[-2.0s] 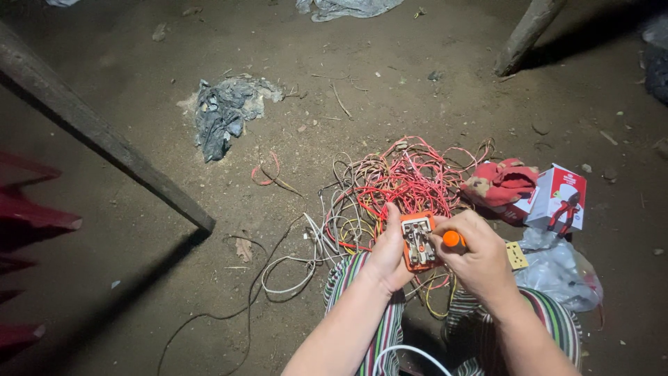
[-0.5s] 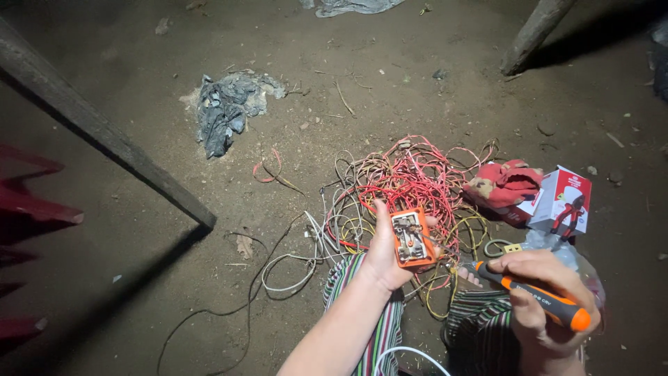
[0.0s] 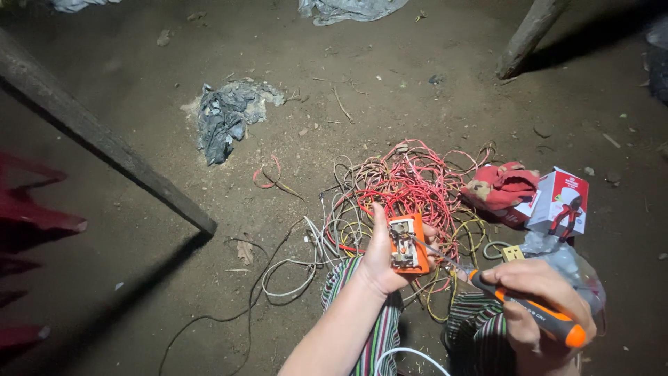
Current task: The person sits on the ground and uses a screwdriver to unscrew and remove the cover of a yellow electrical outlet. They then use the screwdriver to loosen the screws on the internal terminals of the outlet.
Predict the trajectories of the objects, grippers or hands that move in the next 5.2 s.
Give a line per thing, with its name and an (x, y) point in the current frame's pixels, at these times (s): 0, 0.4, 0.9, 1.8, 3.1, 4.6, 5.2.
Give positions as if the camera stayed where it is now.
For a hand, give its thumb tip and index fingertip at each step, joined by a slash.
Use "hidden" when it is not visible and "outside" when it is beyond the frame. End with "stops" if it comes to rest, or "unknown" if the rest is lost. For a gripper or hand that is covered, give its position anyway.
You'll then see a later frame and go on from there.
orange and black screwdriver: (499, 290) (525, 258) (525, 276) (508, 279) (499, 276) (492, 247) (491, 268)
left hand: (370, 202)/(426, 230) (378, 205)/(431, 241) (376, 203)/(428, 230) (377, 204)/(428, 227) (388, 205)/(422, 220) (376, 207)/(410, 217) (379, 207)/(412, 218)
right hand: (508, 303)/(511, 279) (561, 249)/(546, 244) (554, 279)/(549, 264) (521, 289)/(523, 268) (511, 285)/(513, 266) (526, 241)/(508, 238) (515, 269)/(503, 255)

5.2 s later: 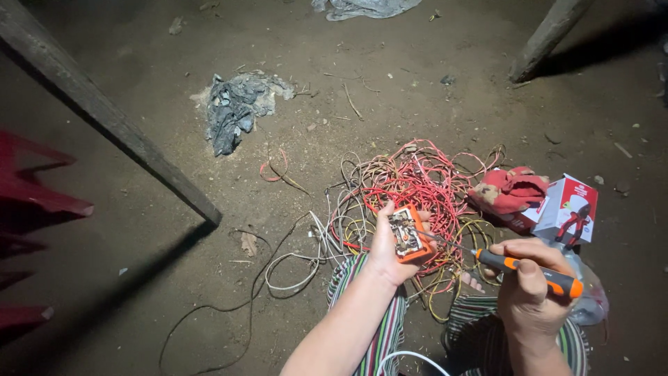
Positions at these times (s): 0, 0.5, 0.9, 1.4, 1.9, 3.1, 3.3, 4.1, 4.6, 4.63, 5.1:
orange and black screwdriver: (501, 262) (508, 267) (506, 263) (511, 267) (507, 267) (474, 299) (492, 282) (489, 258) (476, 255) (475, 250) (530, 235)
left hand: (389, 200)/(422, 213) (389, 200)/(423, 214) (390, 200)/(427, 215) (390, 200)/(426, 215) (391, 199)/(428, 214) (393, 202)/(424, 212) (393, 203)/(424, 213) (371, 199)/(419, 207) (377, 197)/(420, 212) (376, 196)/(418, 211) (368, 195)/(417, 204)
right hand: (526, 264)/(514, 251) (531, 269)/(522, 254) (528, 262)/(520, 252) (534, 269)/(528, 258) (525, 269)/(519, 256) (467, 300)/(470, 276) (485, 290)/(483, 269) (485, 274)/(485, 237) (462, 276)/(448, 258) (461, 267)/(447, 246) (565, 226)/(551, 213)

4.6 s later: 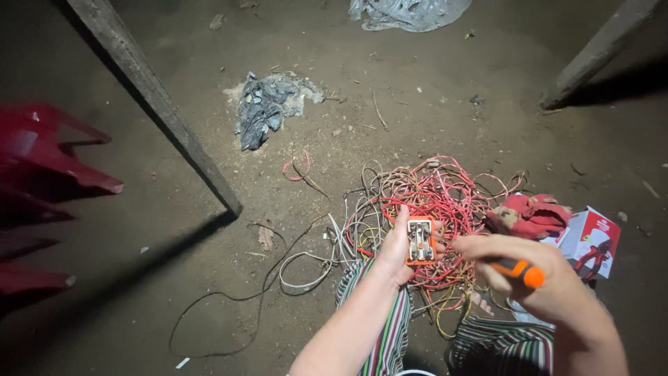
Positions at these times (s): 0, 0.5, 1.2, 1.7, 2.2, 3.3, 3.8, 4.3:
orange and black screwdriver: (498, 264) (554, 255) (514, 255) (518, 260) (519, 261) stops
left hand: (399, 204)/(440, 222) (391, 201)/(439, 215) (409, 213)/(432, 219) (418, 237)/(430, 214) (420, 238)/(431, 213) (431, 233)/(431, 211) (429, 231)/(432, 216) (430, 230)/(434, 217)
right hand: (482, 280)/(470, 258) (592, 249)/(578, 236) (513, 255)/(514, 235) (518, 259)/(519, 239) (521, 258)/(521, 241) (526, 261)/(523, 243) stops

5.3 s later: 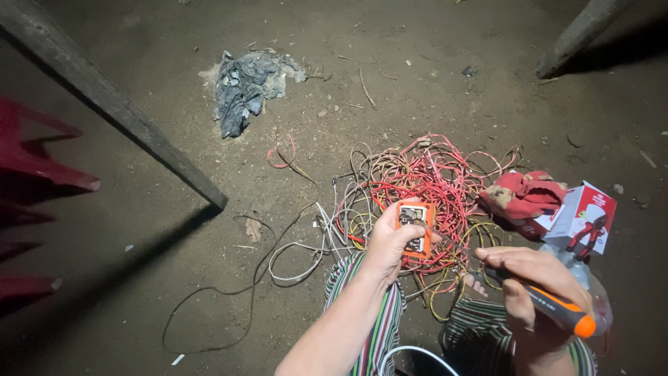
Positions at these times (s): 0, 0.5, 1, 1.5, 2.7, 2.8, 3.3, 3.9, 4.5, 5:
orange and black screwdriver: (514, 283) (499, 284) (516, 291) (509, 286) (504, 286) (506, 286) (498, 285) (498, 286) (490, 284) (446, 298)
left hand: (418, 232)/(417, 201) (419, 233)/(419, 203) (416, 231)/(417, 203) (417, 231)/(418, 204) (416, 231)/(417, 202) (417, 230)/(417, 202) (418, 232)/(420, 205) (417, 231)/(420, 206) (412, 223)/(415, 198) (382, 197)/(408, 197)
right hand: (501, 282)/(508, 264) (486, 281)/(493, 265) (499, 287)/(504, 269) (495, 282)/(502, 267) (489, 286)/(499, 271) (491, 286)/(499, 269) (485, 283)/(493, 270) (487, 281)/(495, 269) (476, 276)/(482, 266) (435, 283)/(440, 275)

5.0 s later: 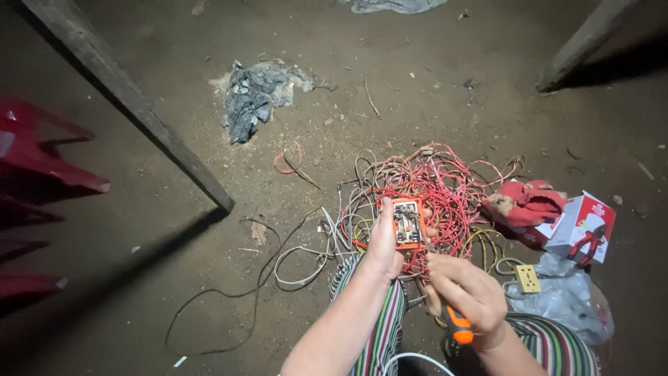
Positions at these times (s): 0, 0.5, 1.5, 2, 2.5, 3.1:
orange electrical outlet box: (407, 223) (411, 231) (414, 264) (412, 259) (413, 264) (413, 255)
orange and black screwdriver: (445, 295) (416, 319) (484, 340) outside (522, 362) (516, 320)
left hand: (384, 200)/(409, 200) (385, 208)/(410, 207) (391, 234)/(425, 244) (390, 234)/(427, 246) (382, 231)/(423, 242) (373, 219)/(422, 228)
right hand: (434, 280)/(439, 272) (406, 301)/(407, 295) (458, 350)/(454, 330) outside/(504, 360) (499, 349)/(489, 333) (499, 309)/(495, 299)

